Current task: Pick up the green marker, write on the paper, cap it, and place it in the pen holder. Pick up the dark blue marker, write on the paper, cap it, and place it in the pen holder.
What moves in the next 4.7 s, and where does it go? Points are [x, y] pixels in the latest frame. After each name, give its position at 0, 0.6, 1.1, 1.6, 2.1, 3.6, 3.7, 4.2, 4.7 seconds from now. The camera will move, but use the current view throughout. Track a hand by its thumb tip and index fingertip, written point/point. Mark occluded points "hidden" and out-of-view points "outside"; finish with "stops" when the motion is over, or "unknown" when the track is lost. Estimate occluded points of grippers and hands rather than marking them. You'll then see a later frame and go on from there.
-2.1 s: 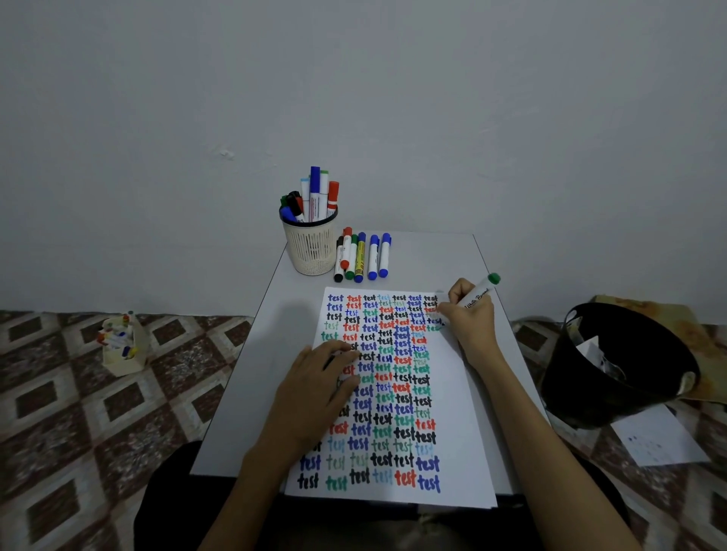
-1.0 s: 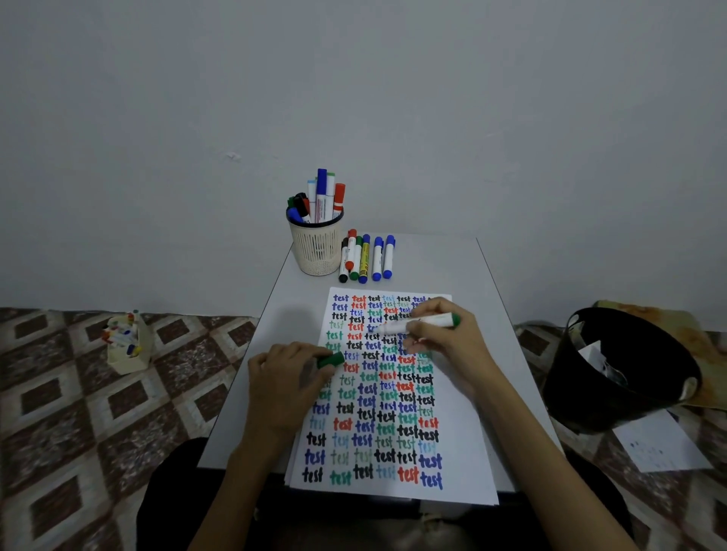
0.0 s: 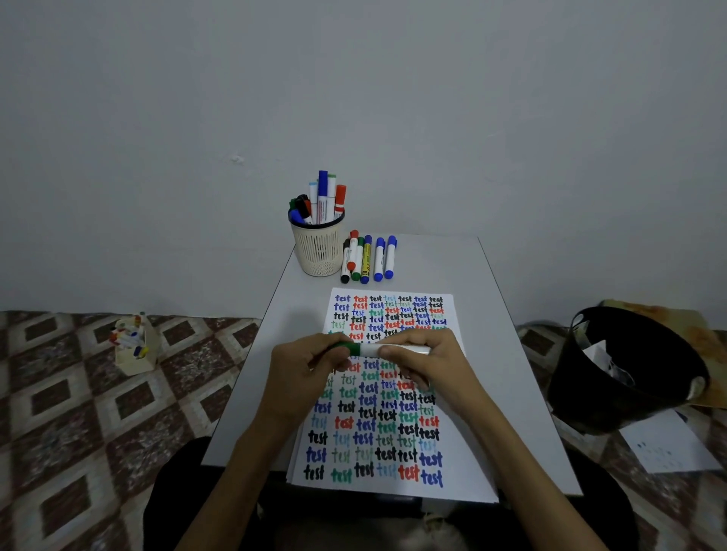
white marker with green cap: [384, 351] [354, 311] [329, 181] [321, 201] stops
white marker with dark blue cap: [391, 257] [391, 257] [391, 257] [397, 248] [401, 242] [398, 317] [443, 298] [473, 305] [467, 305]
left hand: [350, 348]/[353, 334] [321, 343]/[312, 312] [324, 357]/[319, 327] [324, 356]/[318, 329] [324, 357]/[319, 328] [359, 356]/[367, 337] [346, 359]/[353, 335] [338, 373]/[340, 342] [336, 373]/[338, 343]
right hand: [384, 348]/[378, 345] [350, 317]/[348, 302] [325, 184]/[335, 182] [361, 195]/[365, 208] [399, 250]/[401, 246] [375, 320]/[380, 325] [415, 292]/[424, 296] [435, 310]/[456, 313] [436, 316]/[448, 317]

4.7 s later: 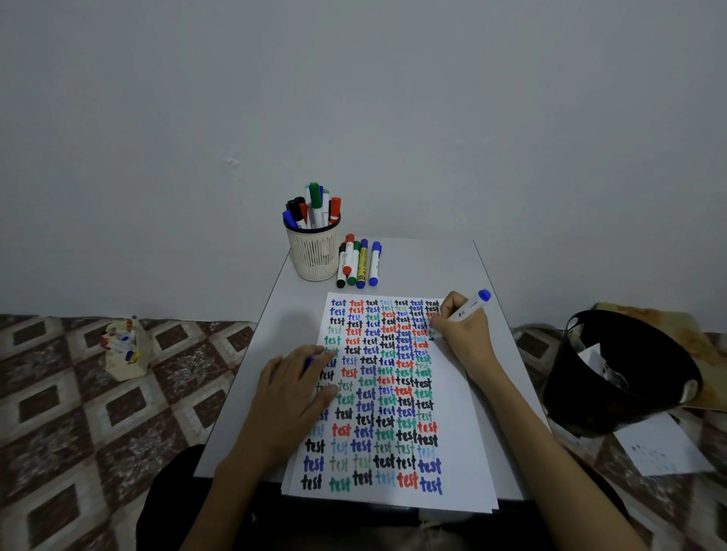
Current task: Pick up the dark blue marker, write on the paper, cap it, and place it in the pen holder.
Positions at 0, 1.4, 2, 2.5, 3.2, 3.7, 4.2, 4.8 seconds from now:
white marker with dark blue cap: [463, 311] [473, 309] [475, 309] [481, 314] [382, 356] [348, 372] [328, 359] [315, 188]
left hand: [332, 381]/[334, 350] [333, 381]/[333, 352] [334, 381]/[333, 352] [335, 383]/[329, 339] [321, 371]/[325, 355] [315, 372]/[321, 359] [304, 363]/[311, 348] [320, 369]/[317, 336]
right hand: [432, 321]/[445, 323] [440, 323]/[455, 323] [443, 319]/[456, 321] [442, 302]/[460, 307] [380, 356]/[388, 348] [349, 372]/[345, 369] [332, 357]/[324, 345] [314, 193]/[322, 190]

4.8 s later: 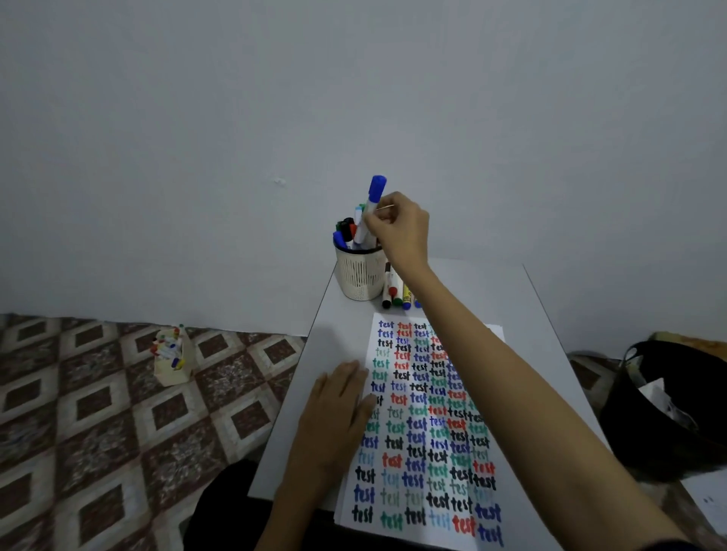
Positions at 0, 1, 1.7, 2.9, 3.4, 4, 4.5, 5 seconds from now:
white marker with dark blue cap: [369, 211] [362, 234] stops
white marker with dark blue cap: [418, 303] [421, 285] [446, 322] [407, 396] [410, 404] [426, 380] [563, 356] [525, 347]
left hand: [372, 394]/[366, 358] [373, 395]/[366, 360] [382, 398]/[367, 355] [393, 422]/[395, 397] [390, 420]/[399, 410] [393, 421]/[394, 392] [401, 432]/[395, 389] [400, 430]/[397, 392]
right hand: [368, 216]/[374, 213] [415, 294]/[419, 282] [450, 311]/[444, 313] [377, 390]/[397, 391] [372, 396]/[395, 398] [412, 369]/[415, 367] [524, 339]/[536, 341] [480, 349]/[504, 355]

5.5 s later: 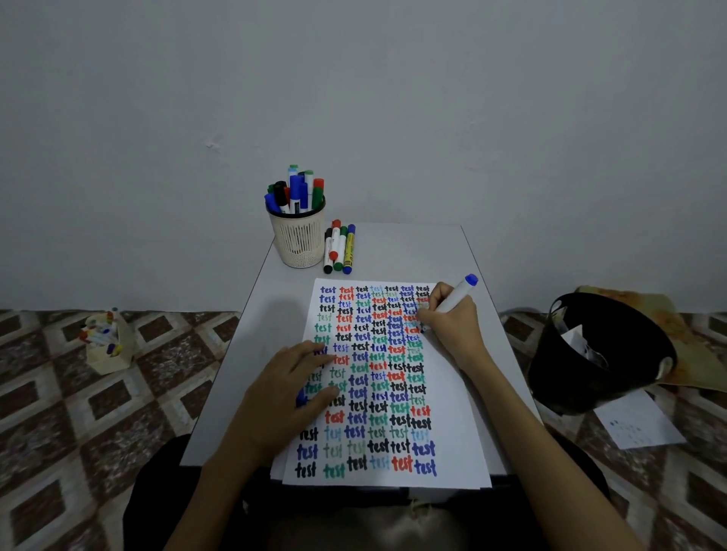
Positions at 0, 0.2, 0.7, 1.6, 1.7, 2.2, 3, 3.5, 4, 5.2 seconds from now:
white marker with dark blue cap: [451, 300] [454, 300] [455, 300] [457, 299] [465, 299] [456, 298] [442, 302] [421, 312] [373, 349] [333, 370]
left hand: [335, 387]/[334, 350] [336, 388]/[333, 350] [336, 384]/[332, 351] [337, 387]/[333, 353] [336, 387]/[332, 352] [337, 386]/[333, 353] [307, 396]/[328, 360] [309, 383]/[319, 361] [314, 372]/[304, 359] [310, 377]/[305, 356]
right hand: [417, 316]/[433, 314] [422, 315]/[436, 312] [424, 316]/[439, 313] [427, 315]/[443, 313] [431, 313]/[447, 312] [430, 312]/[444, 312] [428, 300]/[425, 295] [413, 313]/[415, 306] [368, 352]/[373, 341] [339, 370]/[333, 368]

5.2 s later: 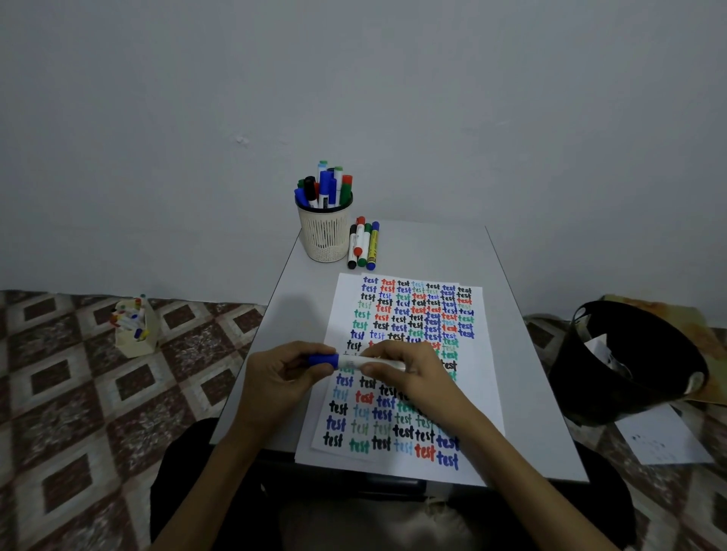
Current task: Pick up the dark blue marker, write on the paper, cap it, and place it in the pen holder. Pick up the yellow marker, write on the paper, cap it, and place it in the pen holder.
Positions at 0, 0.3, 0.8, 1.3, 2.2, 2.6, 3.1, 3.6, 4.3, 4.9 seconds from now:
white marker with dark blue cap: [358, 362] [365, 360] [362, 259] [336, 166] [332, 194] stops
yellow marker with blue cap: [373, 247] [373, 247] [373, 247] [373, 247] [373, 247] [392, 244] [403, 303] [397, 328] [407, 331] [475, 300]
paper sheet with colorful test writing: [407, 373] [407, 373] [407, 373] [389, 373] [398, 372] stops
left hand: [335, 368]/[331, 347] [341, 367]/[341, 346] [348, 359]/[335, 310] [337, 368]/[352, 323] [352, 368]/[347, 323] [353, 369]/[347, 324] [360, 358]/[349, 315] [387, 350]/[400, 344] [400, 348]/[408, 356] [343, 338]/[360, 315]
right hand: [364, 362]/[357, 360] [355, 362]/[356, 356] [354, 249]/[353, 236] [335, 154]/[339, 134] [363, 270]/[373, 246] [394, 249]/[399, 243] [445, 262]/[429, 272] [378, 324]/[386, 330] [392, 320]/[397, 326] [457, 285]/[478, 296]

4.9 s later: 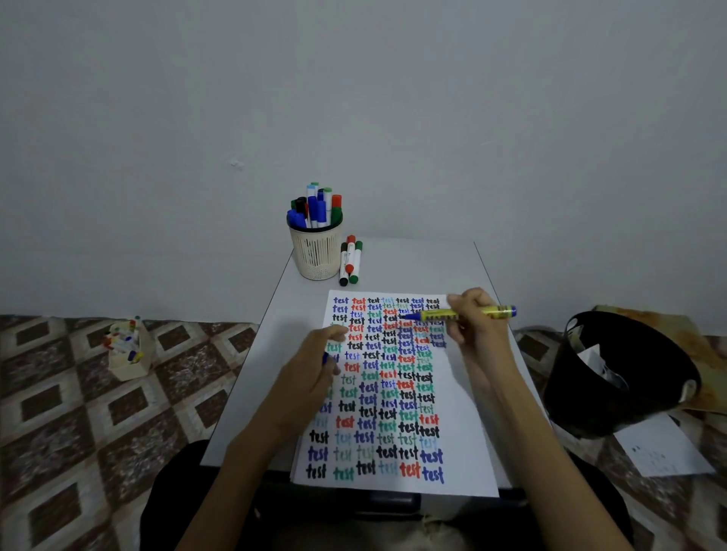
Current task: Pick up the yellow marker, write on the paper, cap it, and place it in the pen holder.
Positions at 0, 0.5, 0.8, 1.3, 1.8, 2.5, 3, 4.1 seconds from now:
yellow marker with blue cap: [460, 314] [475, 319] [480, 317] [476, 316] [472, 317] [474, 316] [476, 315] [503, 317]
left hand: [333, 355]/[349, 331] [345, 377]/[341, 348] [345, 377]/[340, 346] [344, 378]/[340, 346] [346, 377]/[341, 347] [346, 378]/[341, 350] [347, 377]/[340, 350] [347, 377]/[341, 343]
right hand: [442, 299]/[463, 309] [435, 316]/[447, 314] [428, 320]/[454, 323] [434, 331]/[452, 329] [436, 335]/[450, 329] [437, 337]/[455, 331] [441, 337]/[458, 331] [453, 305]/[478, 321]

